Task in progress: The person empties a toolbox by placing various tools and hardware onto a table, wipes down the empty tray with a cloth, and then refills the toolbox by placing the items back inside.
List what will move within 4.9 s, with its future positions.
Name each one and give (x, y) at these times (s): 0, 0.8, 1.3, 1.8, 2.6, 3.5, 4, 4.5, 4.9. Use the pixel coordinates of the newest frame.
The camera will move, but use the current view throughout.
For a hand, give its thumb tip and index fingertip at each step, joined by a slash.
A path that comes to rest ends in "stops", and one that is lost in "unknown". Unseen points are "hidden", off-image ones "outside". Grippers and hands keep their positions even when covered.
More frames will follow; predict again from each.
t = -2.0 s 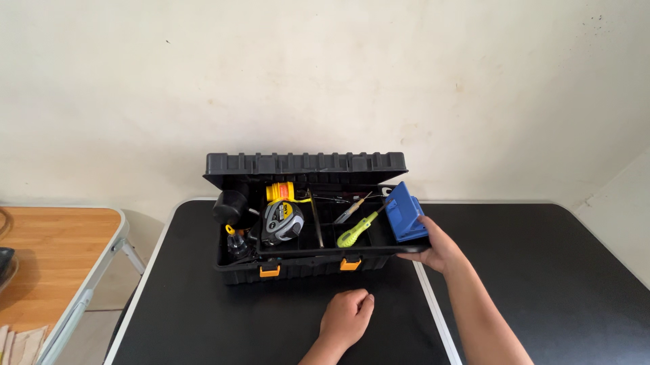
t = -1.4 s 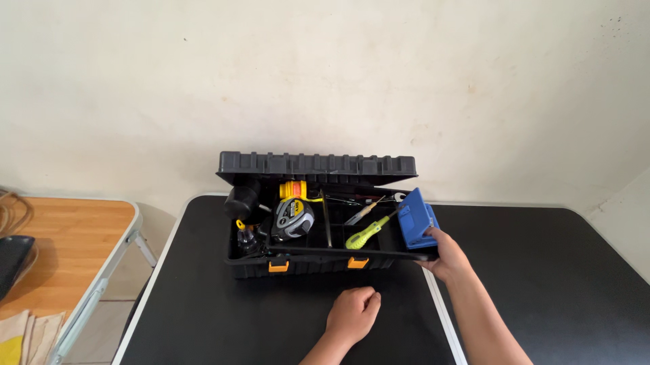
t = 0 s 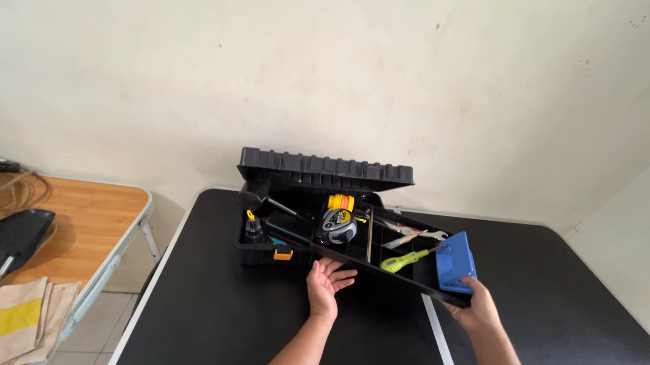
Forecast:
black divided tool tray: (391, 248) (423, 306) (430, 333) (385, 341) (387, 344) (382, 353) (386, 355) (390, 351) (390, 351)
blue plastic stand: (456, 263) (456, 263) (456, 263) (456, 263) (456, 263) (456, 263) (456, 263) (446, 338) (493, 296)
left hand: (314, 260)/(340, 256) (324, 263)/(345, 267) (341, 279)/(348, 299) (303, 314)/(301, 315) (303, 324)/(302, 328) (300, 327)/(297, 329) (300, 327)/(297, 326) (295, 330)/(294, 321) (295, 330)/(295, 320)
right hand: (466, 278)/(454, 280) (521, 336)/(508, 339) (526, 352)/(512, 352) (475, 351)/(464, 351) (467, 347)/(467, 361) (469, 357)/(469, 352) (493, 337)/(481, 347) (462, 335)/(462, 328) (516, 300)/(510, 293)

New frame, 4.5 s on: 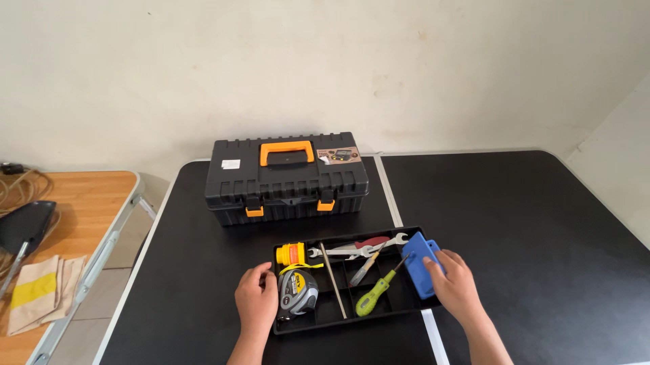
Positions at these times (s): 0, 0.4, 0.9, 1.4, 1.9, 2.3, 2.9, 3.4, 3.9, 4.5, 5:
blue plastic stand: (421, 264) (466, 218) (414, 187) (391, 178) stops
green-handled screwdriver: (379, 290) (379, 290) (379, 290) (379, 290) (379, 290) (379, 284) (428, 210) (401, 210) (398, 215) stops
clear tester screwdriver: (365, 269) (365, 269) (365, 269) (365, 269) (365, 269) (365, 269) (365, 269) (365, 269) (365, 269) (401, 219) (431, 233)
right hand: (429, 258)/(433, 253) (481, 218)/(478, 213) (422, 180)/(423, 184) (398, 172)/(400, 175) (384, 281)/(376, 261) (386, 290)/(379, 278) (427, 211)/(431, 206) (401, 213)/(402, 205) (389, 233)/(381, 223) (408, 222)/(406, 213) (433, 238)/(432, 229)

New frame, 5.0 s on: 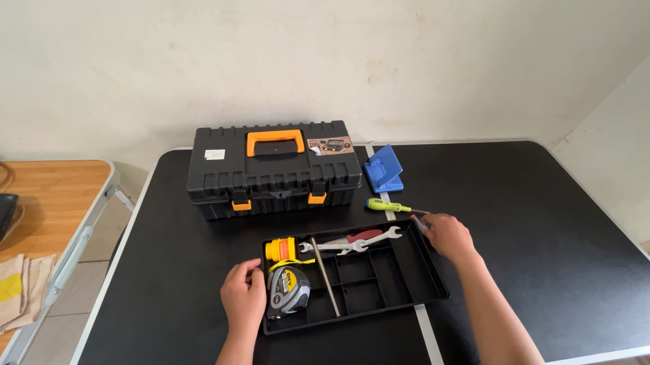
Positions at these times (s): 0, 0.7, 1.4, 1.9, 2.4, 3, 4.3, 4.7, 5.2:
pair of silver wrenches: (351, 243) (337, 245) (445, 197) (447, 206) (449, 205) (440, 204) (472, 185) stops
gray and yellow tape measure: (288, 290) (288, 290) (288, 290) (288, 290) (288, 290) (288, 290) (316, 262) (431, 212) (466, 204)
right hand: (423, 230)/(422, 221) (345, 249)/(352, 244) (452, 203)/(454, 205) (435, 210)/(443, 205) (436, 211)/(440, 203) (435, 209)/(435, 198) (321, 295)/(315, 240) (464, 208)/(427, 203) (454, 209)/(480, 191)

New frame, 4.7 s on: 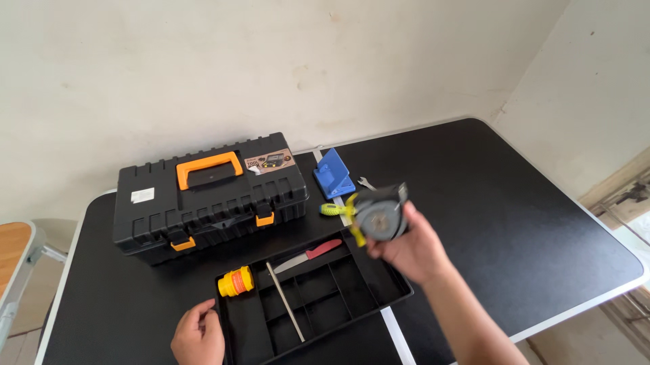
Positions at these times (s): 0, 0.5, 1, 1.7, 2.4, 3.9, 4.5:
gray and yellow tape measure: (380, 215) (421, 195) stops
yellow hose connector: (236, 282) (236, 282) (236, 282) (242, 282) (325, 259) (386, 180) (386, 180)
long metal hex key: (285, 301) (285, 301) (285, 301) (285, 301) (285, 301) (285, 301) (306, 248)
left hand: (210, 311)/(212, 303) (213, 310)/(215, 301) (224, 308)/(205, 287) (252, 298)/(230, 272) (331, 281)/(306, 252) (271, 337)/(267, 352) (272, 340)/(267, 354)
right hand: (407, 208)/(371, 209) (410, 202)/(431, 180) (410, 204)/(432, 182) (410, 205)/(430, 181) (342, 276)/(332, 242) (285, 280)/(304, 280) (320, 245)/(308, 261)

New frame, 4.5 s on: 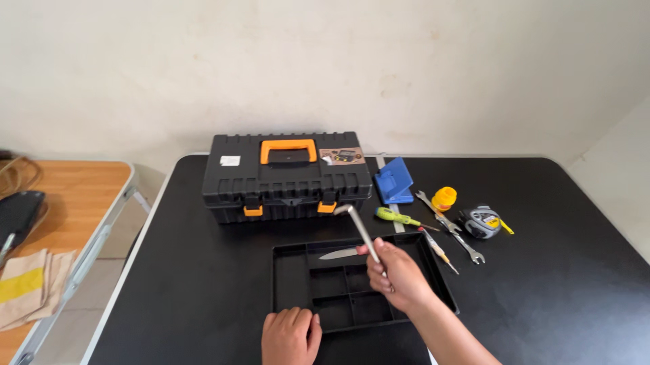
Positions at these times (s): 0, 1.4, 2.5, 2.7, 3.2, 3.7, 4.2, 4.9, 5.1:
long metal hex key: (367, 239) (514, 214) (501, 216) stops
red-handled knife: (348, 252) (348, 252) (348, 252) (358, 251) (359, 250) (413, 221) (521, 292) (452, 319) (450, 319)
left hand: (314, 316)/(307, 327) (307, 310)/(301, 323) (317, 315)/(310, 326) (316, 316)/(309, 326) (314, 317)/(307, 327) (314, 314)/(307, 328) (333, 331)/(311, 324) stops
right hand: (379, 241)/(365, 253) (518, 225)/(519, 223) (406, 233)/(404, 228) (378, 253)/(370, 247) (373, 249)/(377, 249) (427, 234)/(420, 229) (538, 265)/(531, 266) (486, 274)/(475, 289) (483, 274)/(472, 289)

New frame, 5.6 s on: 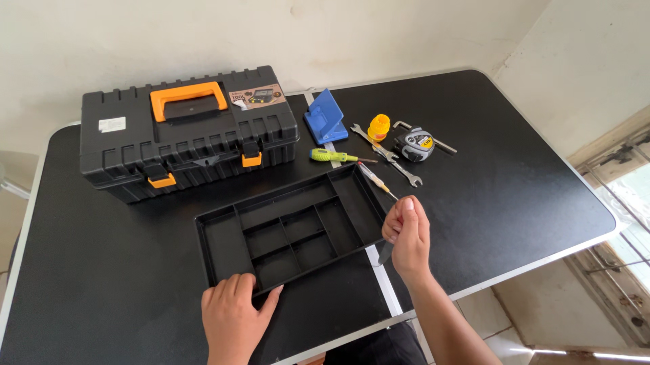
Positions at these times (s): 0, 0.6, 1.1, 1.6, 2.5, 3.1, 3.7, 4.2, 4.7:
red-handled knife: (388, 248) (391, 257) (392, 261) (409, 284) (393, 297) stops
right hand: (409, 200)/(402, 219) (415, 213)/(405, 227) (412, 223)/(402, 237) (436, 290)/(429, 287) (404, 321)/(401, 300) (411, 318)/(407, 301) (403, 322)/(400, 303) (404, 319)/(400, 300) (405, 316)/(401, 300)

